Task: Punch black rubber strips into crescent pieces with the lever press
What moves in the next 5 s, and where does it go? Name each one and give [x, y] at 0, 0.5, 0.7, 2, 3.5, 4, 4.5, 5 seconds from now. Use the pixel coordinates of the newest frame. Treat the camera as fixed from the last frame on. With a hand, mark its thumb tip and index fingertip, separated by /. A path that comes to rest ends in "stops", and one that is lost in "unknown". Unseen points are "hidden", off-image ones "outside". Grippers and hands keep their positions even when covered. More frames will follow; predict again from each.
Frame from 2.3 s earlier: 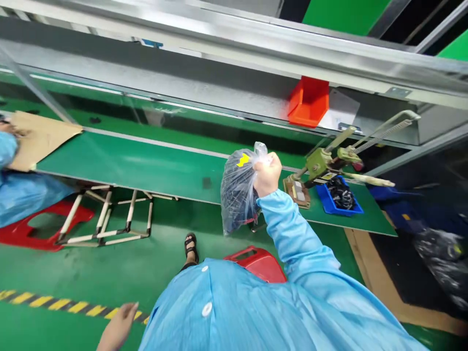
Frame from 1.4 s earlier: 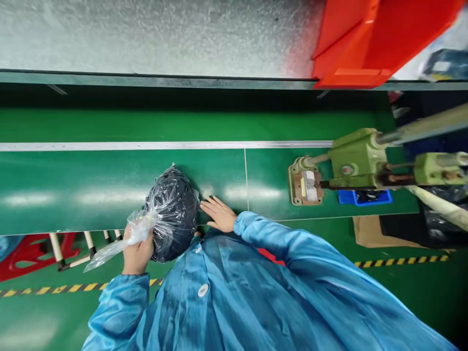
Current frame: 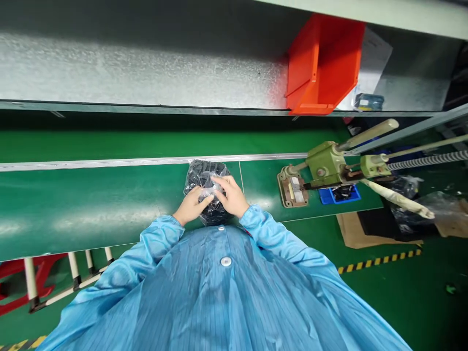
left hand: [211, 197]/[211, 195] [212, 191]/[214, 193] [205, 184]/[208, 187] [227, 194]/[229, 186] [229, 194]/[226, 193] [230, 191]/[230, 192] [231, 191]/[229, 193] [231, 193]/[232, 195]
right hand: [216, 192]/[211, 178] [217, 194]/[215, 182] [218, 191]/[219, 178] [233, 200]/[232, 190] [232, 196]/[231, 191] [233, 198]/[232, 196] [233, 198]/[233, 195] [242, 204]/[241, 204]

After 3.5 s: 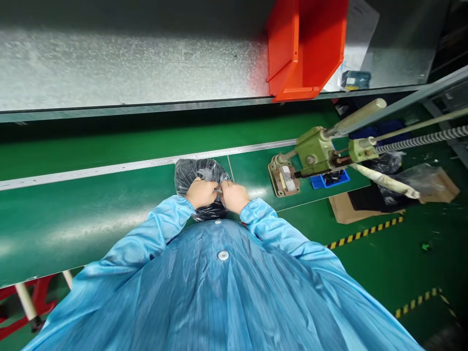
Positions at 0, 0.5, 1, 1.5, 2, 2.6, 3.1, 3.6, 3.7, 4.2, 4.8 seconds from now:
clear plastic bag of black parts with yellow label: [203, 185] [203, 187] [203, 188] [203, 188] [204, 188] [205, 188] [205, 188] [207, 190] [207, 190] [208, 189] [182, 201]
left hand: [218, 192]/[216, 191] [219, 189]/[219, 189] [220, 190]/[218, 191] [221, 192]/[222, 193] [220, 189]/[216, 193] [222, 190]/[217, 193] [221, 188]/[217, 192] [215, 191]/[210, 197] [211, 194]/[206, 199] [171, 199]/[162, 206] [159, 204]/[148, 216]
right hand: [221, 195]/[221, 188] [224, 196]/[222, 194] [223, 196]/[222, 193] [233, 202]/[232, 202] [226, 194]/[224, 195] [224, 194]/[224, 194] [229, 196]/[232, 190] [238, 191]/[230, 189] [226, 193]/[225, 182] [249, 162]/[246, 166] [237, 175]/[234, 179]

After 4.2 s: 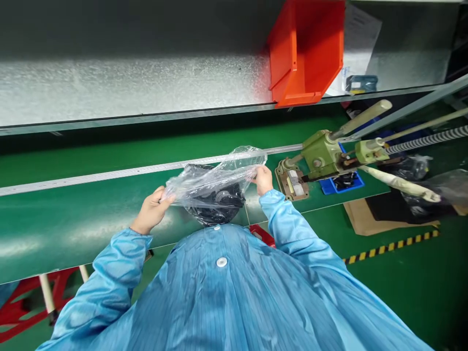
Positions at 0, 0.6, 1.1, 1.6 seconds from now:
clear plastic bag of black parts with yellow label: [214, 190] [189, 201] [188, 198] [202, 197]
left hand: [179, 198]/[171, 205] [168, 200]/[158, 212] [184, 211]/[185, 204] [170, 187]/[170, 193]
right hand: [254, 165]/[251, 169] [242, 178]/[239, 182] [223, 216]/[216, 211] [258, 223]/[259, 224]

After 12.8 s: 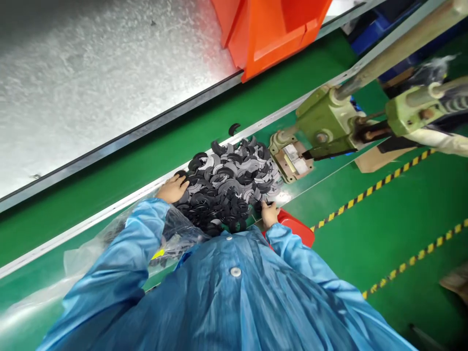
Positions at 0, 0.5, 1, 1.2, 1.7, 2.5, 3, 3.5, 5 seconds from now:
black crescent piece: [233, 129] [233, 129] [230, 131] [230, 132] [231, 123] [243, 142] hidden hidden hidden
black crescent piece: [216, 148] [216, 148] [216, 148] [216, 148] [216, 148] [216, 148] [215, 143] [241, 130] hidden
black crescent piece: hidden [179, 172] [202, 157] [204, 158] [204, 159] [201, 161] [200, 162] [196, 154] hidden

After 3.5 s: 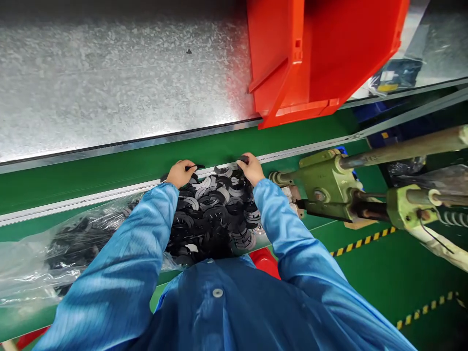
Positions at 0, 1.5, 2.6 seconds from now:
left hand: [194, 167]/[194, 167] [177, 176]/[175, 175] [200, 281]/[202, 276]
right hand: [238, 161]/[239, 159] [267, 237]/[269, 231] [214, 269]/[208, 260]

